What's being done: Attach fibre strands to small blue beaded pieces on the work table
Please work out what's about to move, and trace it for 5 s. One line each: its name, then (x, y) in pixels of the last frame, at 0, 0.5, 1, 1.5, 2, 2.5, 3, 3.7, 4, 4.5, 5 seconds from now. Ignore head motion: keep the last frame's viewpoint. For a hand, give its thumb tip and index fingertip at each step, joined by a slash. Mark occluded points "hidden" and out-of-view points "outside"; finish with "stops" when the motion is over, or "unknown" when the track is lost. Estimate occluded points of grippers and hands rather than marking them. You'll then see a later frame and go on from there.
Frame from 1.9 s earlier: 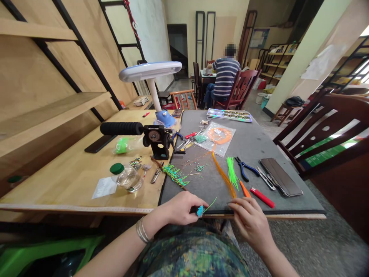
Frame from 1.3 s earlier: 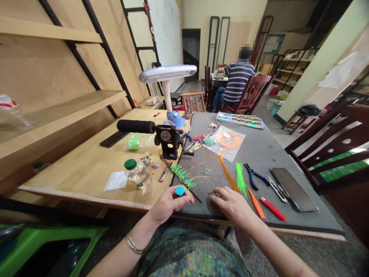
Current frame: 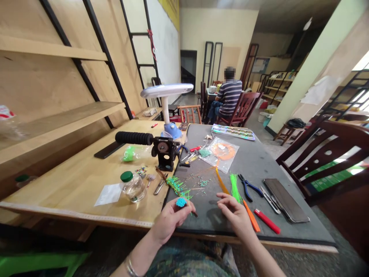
thin green stem piece: hidden (219, 191) (217, 195) (214, 188) (212, 190) (210, 201) (210, 202) (210, 203) (210, 203) (210, 201) (208, 201)
left hand: (193, 206)/(194, 210) (227, 202)/(223, 207) (222, 200)/(218, 205) (217, 195)/(216, 198) (217, 196)/(213, 195) (215, 197)/(212, 193) (214, 196)/(212, 192) (215, 196)/(212, 193) (215, 197)/(212, 193) (216, 194)/(211, 191) (215, 190)/(211, 187)
right hand: (219, 204)/(219, 207) (229, 194)/(226, 194) (228, 190)/(226, 193) (230, 190)/(228, 195) (215, 205)/(215, 212) (212, 206)/(214, 212) (211, 205)/(213, 210) (211, 205)/(213, 210) (211, 204)/(213, 210) (213, 198)/(210, 206) (210, 198)/(212, 205)

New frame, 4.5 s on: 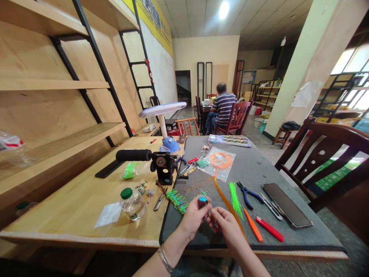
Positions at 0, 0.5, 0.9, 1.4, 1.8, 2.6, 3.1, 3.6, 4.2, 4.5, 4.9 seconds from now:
thin green stem piece: (209, 212) (207, 211) (210, 197) (211, 198) (212, 198) (210, 198) (211, 197) stops
left hand: (213, 204)/(210, 201) (213, 200)/(209, 197) (212, 194)/(208, 193) (211, 191)/(209, 189) (214, 192)/(211, 190) (213, 191)/(210, 189) (212, 192)/(211, 189) (213, 193)/(211, 190) (214, 192)/(212, 190) stops
right hand: (211, 208)/(210, 218) (209, 208)/(211, 216) (216, 202)/(214, 199) (215, 202)/(215, 203) (215, 200)/(213, 201) (214, 202)/(213, 203) (213, 200)/(211, 201) (213, 201)/(212, 203) stops

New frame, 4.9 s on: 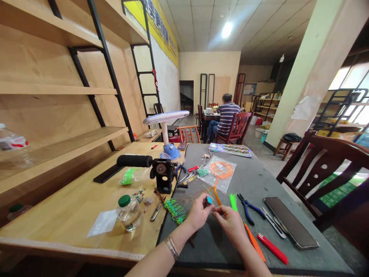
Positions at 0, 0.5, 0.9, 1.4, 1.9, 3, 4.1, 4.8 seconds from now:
red lighter: (273, 249) (273, 249) (273, 249) (273, 249) (273, 249) (273, 249) (273, 249) (265, 242)
thin green stem piece: (213, 209) (207, 210) (202, 211) (195, 212) stops
long orange fibre bundle: (219, 202) (232, 222) (233, 224) (231, 213) stops
left hand: (214, 206)/(214, 203) (215, 218)/(217, 219) (217, 215)/(217, 216) (220, 222)/(223, 220) (218, 234)/(220, 239) (216, 240)/(220, 244) (214, 236)/(217, 242) (214, 229)/(212, 235)
right hand: (215, 211)/(213, 213) (218, 193)/(217, 196) (222, 202)/(220, 203) (225, 219)/(223, 213) (229, 245)/(231, 224) (225, 248)/(226, 228) (222, 245)/(222, 227) (260, 244)/(256, 236)

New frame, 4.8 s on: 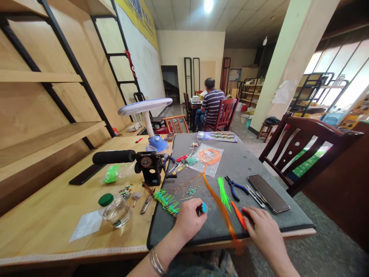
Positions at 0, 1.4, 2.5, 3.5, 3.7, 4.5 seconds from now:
red lighter: (248, 213) (216, 211) (249, 210) (258, 213) stops
thin green stem piece: (186, 199) hidden hidden (202, 196) stops
left hand: (203, 210)/(202, 216) (202, 207)/(205, 210) (207, 203)/(206, 206) (207, 196)/(204, 199) (206, 198)/(203, 200) (198, 197)/(201, 201)
right hand: (244, 215)/(241, 209) (215, 198)/(213, 215) (239, 206)/(240, 202) (204, 198)/(203, 197) (204, 195)/(204, 197) (200, 191)/(202, 196)

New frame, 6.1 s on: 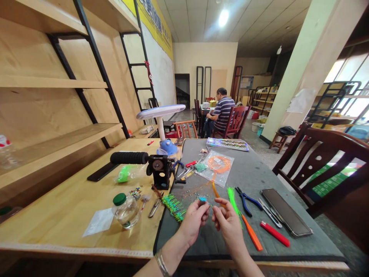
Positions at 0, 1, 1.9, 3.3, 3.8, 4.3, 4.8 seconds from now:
thin green stem piece: (212, 208) (212, 209) (202, 211) (205, 208) (207, 212) (208, 206) (207, 207)
left hand: (211, 203)/(207, 208) (214, 206)/(210, 211) (202, 191)/(205, 197) (205, 188)/(207, 189) (195, 186)/(197, 185) (210, 198)/(209, 202) (208, 189)/(204, 192)
right hand: (214, 206)/(215, 202) (213, 205)/(215, 200) (202, 212)/(206, 221) (207, 207)/(209, 216) (207, 209)/(209, 218) (210, 203)/(210, 210) (207, 198)/(208, 204)

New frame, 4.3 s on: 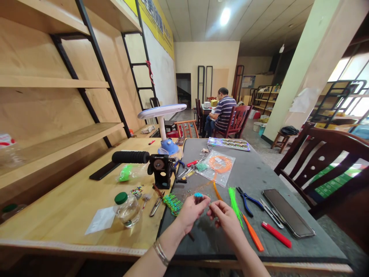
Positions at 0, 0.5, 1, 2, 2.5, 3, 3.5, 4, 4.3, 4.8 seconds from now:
thin green stem piece: (209, 206) (207, 206) (210, 208) (213, 211) (218, 214) (217, 215) (217, 216) (212, 216) (206, 215) (205, 214)
left hand: (211, 198)/(209, 201) (209, 188)/(205, 191) (207, 183)/(204, 186) (203, 188)/(204, 191) (205, 194)/(208, 194) (205, 197)/(205, 197) (202, 192)/(203, 193) (205, 203)/(201, 203) (206, 208)/(203, 206) (207, 208)/(204, 207)
right hand: (211, 203)/(211, 209) (208, 198)/(208, 204) (208, 200)/(208, 206) (211, 204)/(214, 210) (216, 205)/(218, 212) (215, 206)/(217, 213) (216, 206)/(217, 214) (211, 210)/(213, 217) (208, 212)/(209, 218) (206, 213)/(208, 218)

